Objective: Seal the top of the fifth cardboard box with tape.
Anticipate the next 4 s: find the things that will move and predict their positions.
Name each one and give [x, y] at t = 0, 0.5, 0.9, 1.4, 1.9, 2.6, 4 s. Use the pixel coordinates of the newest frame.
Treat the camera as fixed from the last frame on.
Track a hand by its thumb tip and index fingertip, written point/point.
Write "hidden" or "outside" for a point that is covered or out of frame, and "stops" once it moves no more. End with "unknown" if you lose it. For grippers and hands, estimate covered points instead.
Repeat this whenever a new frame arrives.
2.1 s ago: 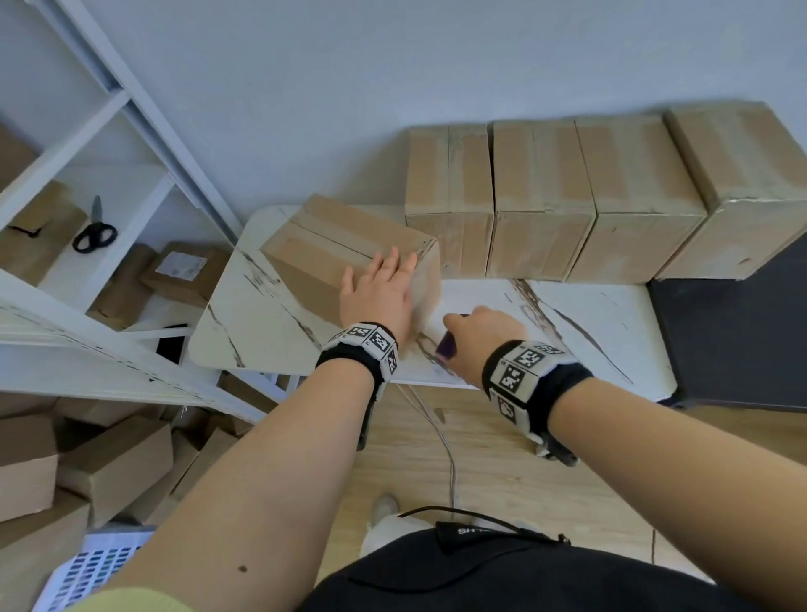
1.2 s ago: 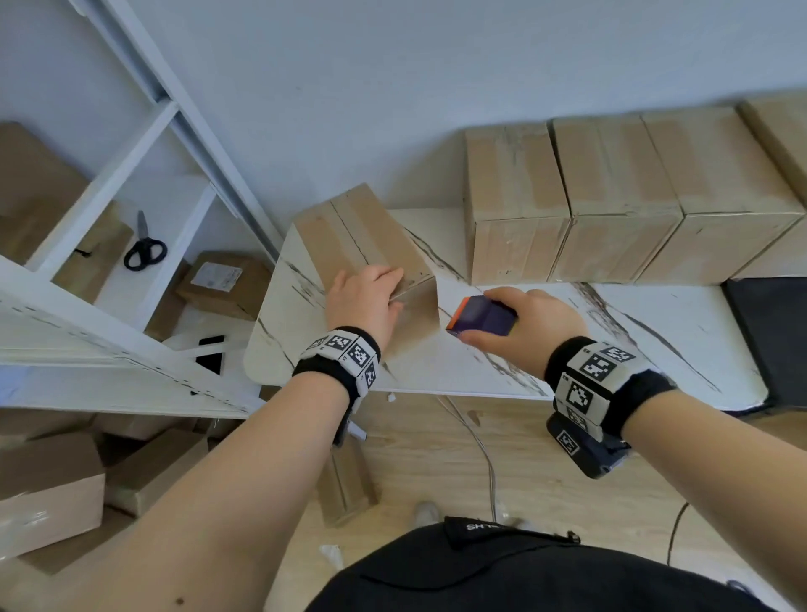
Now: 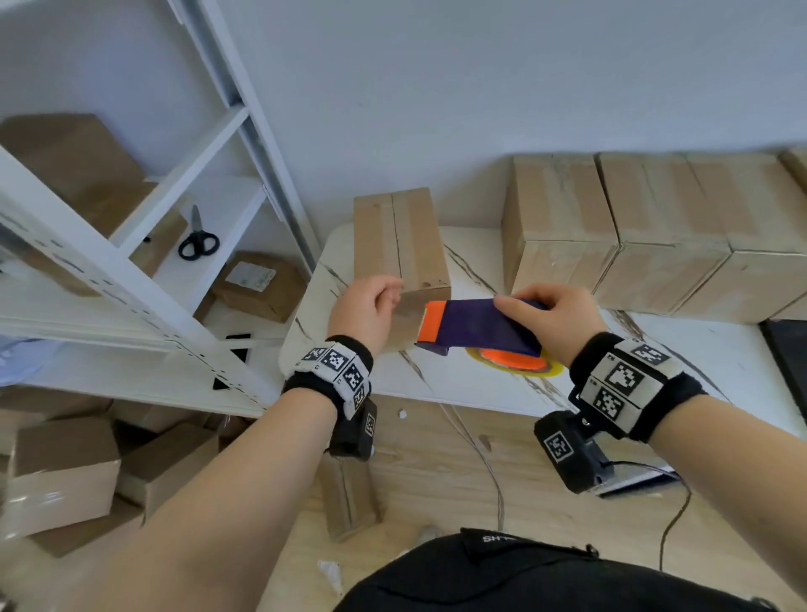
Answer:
orange and purple tape dispenser: [489, 331] [460, 317] [449, 315] [501, 282] [503, 269] [502, 276] [499, 276]
left hand: [387, 286]/[400, 275] [388, 305]/[396, 306] [357, 297]/[365, 298] [324, 292]/[330, 296] [342, 293]/[348, 306] [349, 292]/[355, 312] [439, 299]/[429, 261]
right hand: [496, 294]/[501, 306] [477, 274]/[486, 293] [463, 284]/[477, 294] [512, 247]/[519, 254] [514, 235]/[518, 243] [517, 240]/[521, 252] [513, 243]/[516, 254]

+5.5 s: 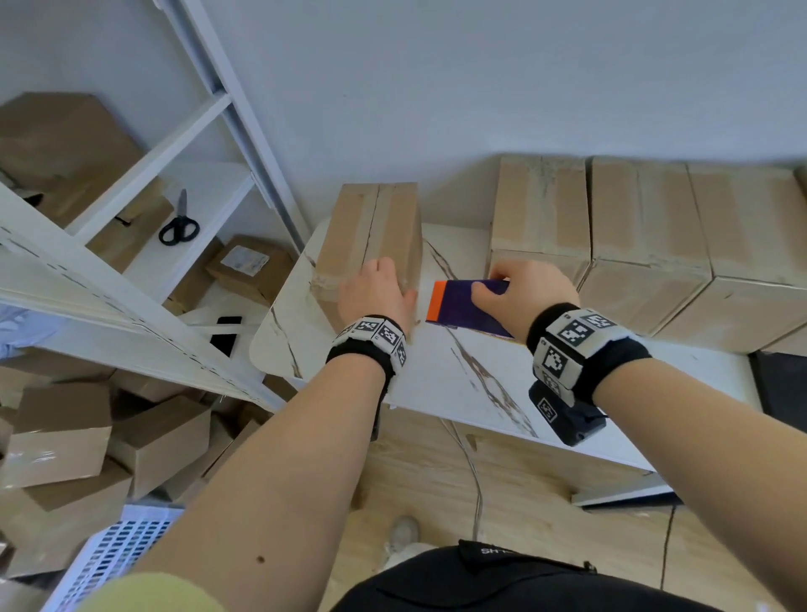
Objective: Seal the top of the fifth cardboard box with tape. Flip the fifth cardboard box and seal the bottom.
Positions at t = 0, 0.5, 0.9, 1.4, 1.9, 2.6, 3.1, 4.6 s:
orange and purple tape dispenser: [472, 307] [393, 280] [393, 291] [453, 326] [469, 352] [373, 344] stops
left hand: [410, 281]/[392, 278] [404, 281]/[391, 274] [403, 281]/[391, 271] [403, 287]/[389, 270] [375, 308]/[370, 269] [295, 300]/[308, 281] [312, 289]/[314, 274] [335, 294]/[316, 275]
right hand: [476, 281]/[490, 293] [428, 261]/[435, 271] [433, 263]/[439, 275] [476, 332]/[489, 330] [482, 384]/[491, 360] [411, 298]/[394, 273] [396, 289]/[397, 285] [362, 295]/[391, 275]

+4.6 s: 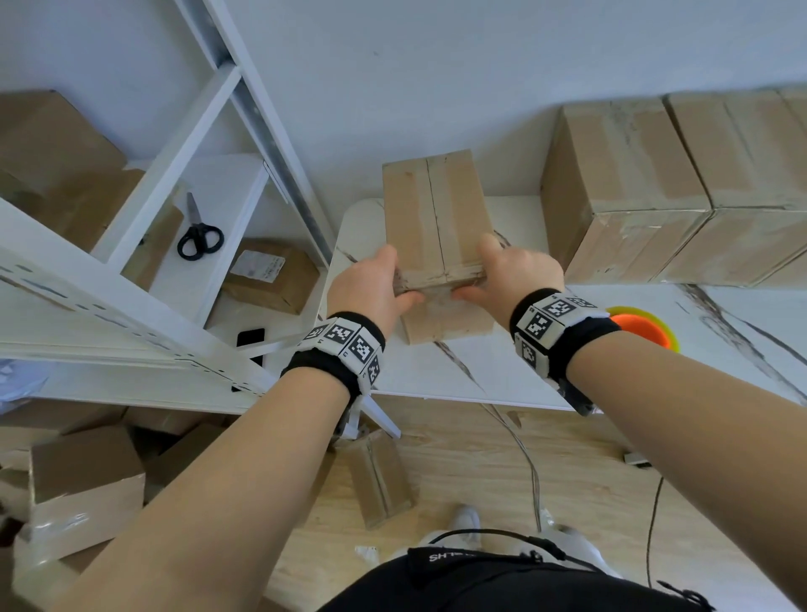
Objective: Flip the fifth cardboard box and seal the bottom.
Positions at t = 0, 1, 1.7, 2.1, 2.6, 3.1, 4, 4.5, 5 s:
taped brown cardboard box: [436, 240] [439, 248] [436, 275] [444, 269] [460, 260] [490, 260] [499, 260] stops
orange and purple tape dispenser: [624, 331] [624, 331] [624, 331] [624, 331] [624, 331] [624, 331] [776, 348] outside outside
left hand: [422, 289]/[394, 271] [430, 302]/[414, 278] [391, 285]/[346, 252] [368, 286]/[370, 277] [411, 310]/[381, 248] [481, 323]/[446, 248] [563, 282]/[568, 258] [581, 281]/[598, 282] [576, 292]/[576, 283]
right hand: [454, 286]/[490, 259] [511, 270]/[496, 256] [500, 254]/[498, 254] [460, 269]/[497, 240] [493, 255]/[484, 242] [584, 277]/[579, 263] [673, 313]/[683, 333] [695, 269]/[695, 300] [695, 255]/[690, 290]

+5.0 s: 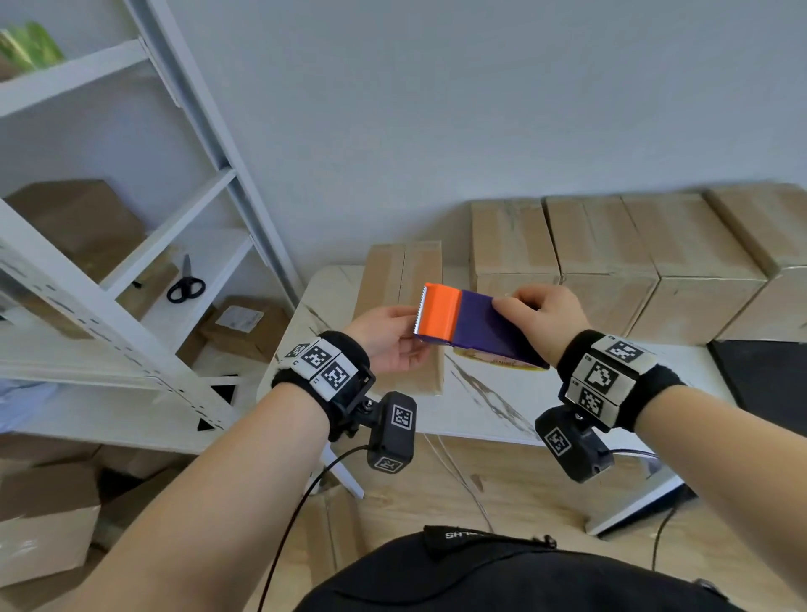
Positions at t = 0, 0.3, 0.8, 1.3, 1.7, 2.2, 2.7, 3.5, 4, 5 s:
orange and purple tape dispenser: [479, 324] [471, 321] [472, 330] [466, 335] [454, 346] [468, 340] [447, 329] [412, 319] [421, 320] [527, 322]
left hand: [428, 320]/[432, 315] [422, 315]/[429, 312] [422, 325]/[425, 315] [408, 329]/[412, 309] [401, 343]/[404, 325] [327, 326]/[341, 306] [336, 325]/[339, 320] [350, 338]/[337, 330] [344, 311]/[348, 316] [414, 354]/[400, 309]
right hand: [493, 293]/[502, 320] [489, 290]/[501, 321] [484, 295]/[497, 323] [481, 302]/[499, 327] [469, 322]/[494, 338] [475, 316]/[508, 330] [456, 306]/[493, 315] [452, 304]/[487, 317] [454, 306]/[488, 318] [516, 314]/[550, 332]

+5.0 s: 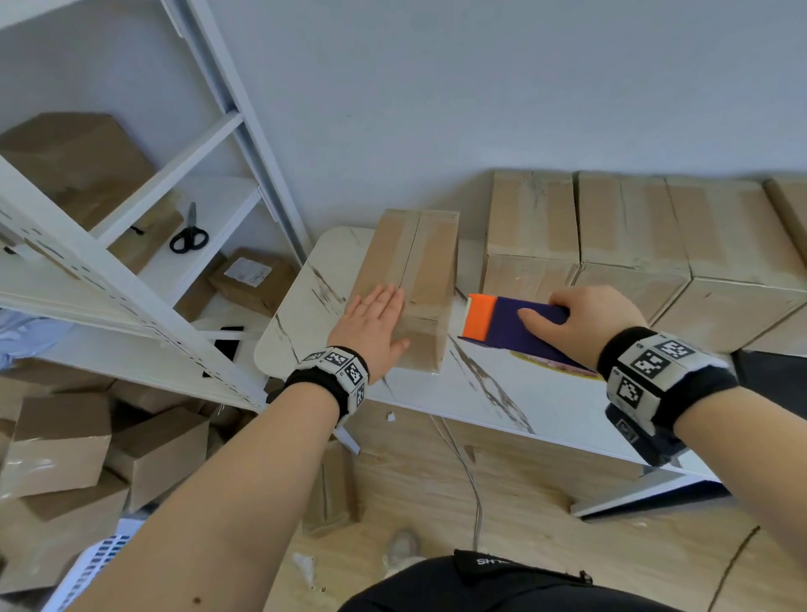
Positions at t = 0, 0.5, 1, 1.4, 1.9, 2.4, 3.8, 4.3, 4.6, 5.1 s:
taped brown cardboard box: [407, 280] [408, 280] [410, 278] [409, 277] [407, 275] [405, 270] [398, 264] [399, 269] [397, 272] [398, 278]
orange and purple tape dispenser: [521, 328] [507, 340] [531, 337] [579, 360] [544, 358] [514, 359] [501, 318] [493, 353] stops
left hand: [409, 334]/[400, 284] [442, 345]/[436, 295] [432, 344]/[442, 295] [417, 342]/[438, 294] [433, 344]/[449, 300] [450, 312]/[431, 298] [411, 309]/[421, 291] [383, 330]/[369, 265] [359, 332]/[341, 283] [329, 313]/[345, 307]
right hand: [521, 306]/[555, 329] [501, 313]/[536, 333] [527, 316]/[557, 337] [566, 339]/[598, 357] [528, 337]/[567, 360] [503, 339]/[539, 360] [493, 315]/[502, 328] [477, 368]/[493, 374] [438, 348]/[436, 333] [436, 337]/[437, 333]

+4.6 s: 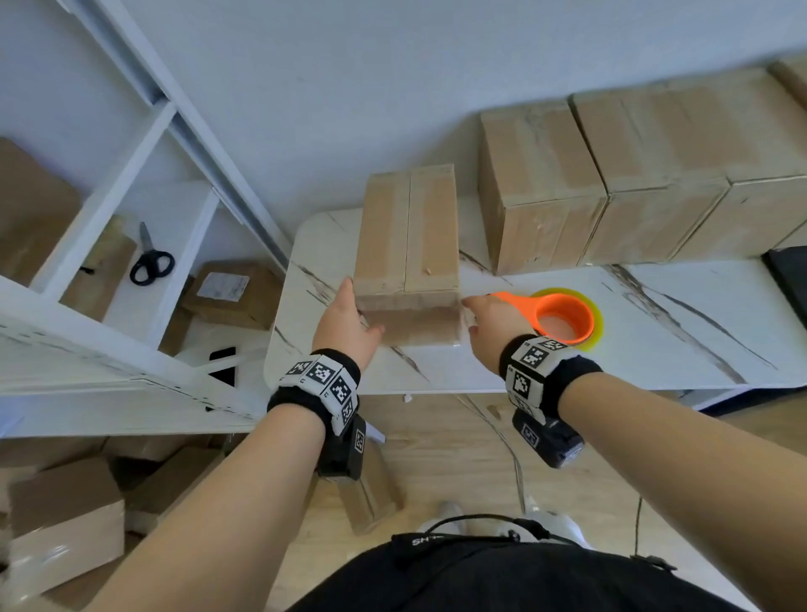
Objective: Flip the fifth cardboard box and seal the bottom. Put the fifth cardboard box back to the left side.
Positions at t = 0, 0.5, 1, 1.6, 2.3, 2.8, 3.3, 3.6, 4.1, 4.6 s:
taped brown cardboard box: [407, 250] [411, 257] [409, 260] [408, 257] [408, 253] [407, 248] [410, 227] [427, 200] [446, 180] [446, 178]
orange and purple tape dispenser: [549, 318] [549, 318] [549, 318] [549, 318] [549, 318] [549, 318] [521, 312] [528, 311] [535, 300] [526, 307]
left hand: [383, 327]/[348, 276] [346, 313]/[360, 303] [366, 310]/[359, 279] [375, 312]/[360, 274] [373, 299]/[363, 281] [381, 297]/[367, 260] [414, 290]/[420, 243] [428, 252]/[436, 213] [444, 236]/[451, 198] [453, 232]/[455, 189]
right hand: [475, 322]/[466, 307] [472, 312]/[468, 307] [465, 306]/[463, 292] [459, 305]/[454, 293] [440, 301]/[465, 281] [439, 295]/[455, 270] [495, 316]/[525, 297] [531, 338]/[542, 329] [533, 328]/[541, 323] [529, 283]/[540, 280]

